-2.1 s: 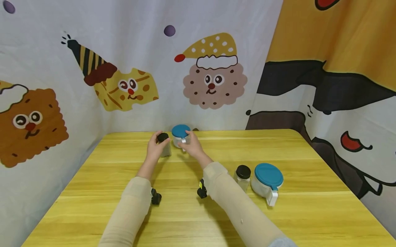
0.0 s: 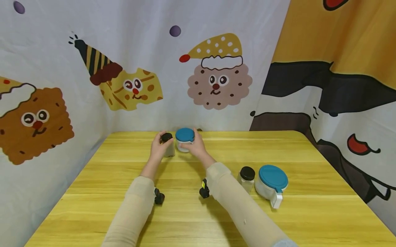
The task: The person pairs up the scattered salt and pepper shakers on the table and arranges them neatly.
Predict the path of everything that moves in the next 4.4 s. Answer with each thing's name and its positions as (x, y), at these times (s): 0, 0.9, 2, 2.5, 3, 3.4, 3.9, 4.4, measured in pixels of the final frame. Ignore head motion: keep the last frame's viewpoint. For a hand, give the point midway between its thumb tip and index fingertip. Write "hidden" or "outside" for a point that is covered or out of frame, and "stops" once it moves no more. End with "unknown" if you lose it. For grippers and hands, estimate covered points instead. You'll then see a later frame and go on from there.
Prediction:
seasoning pot with blue lid: (185, 140) (185, 141) (187, 143) (187, 145) (188, 147) (188, 147) (191, 149) hidden
right hand: (188, 135) (187, 136) (187, 138) (188, 140) (188, 142) (189, 142) (191, 144) unknown

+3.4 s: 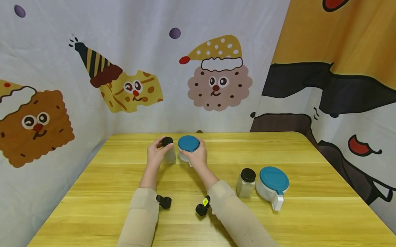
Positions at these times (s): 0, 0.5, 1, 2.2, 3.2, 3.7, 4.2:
glass shaker with black lid: (168, 150) (167, 149) (166, 150) (169, 152) (173, 158) (174, 162) (175, 166)
seasoning pot with blue lid: (189, 149) (191, 151) hidden (192, 154) (197, 160) (199, 164) (200, 168)
left hand: (170, 140) (168, 139) (168, 141) (171, 143) (175, 149) (178, 153) (179, 158)

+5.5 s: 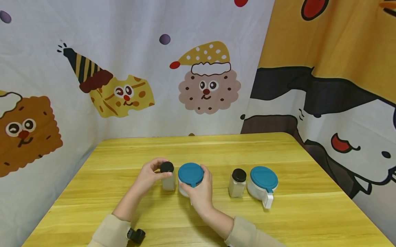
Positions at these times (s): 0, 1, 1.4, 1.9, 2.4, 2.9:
left hand: (171, 168) (171, 173) (170, 174) (170, 176) stops

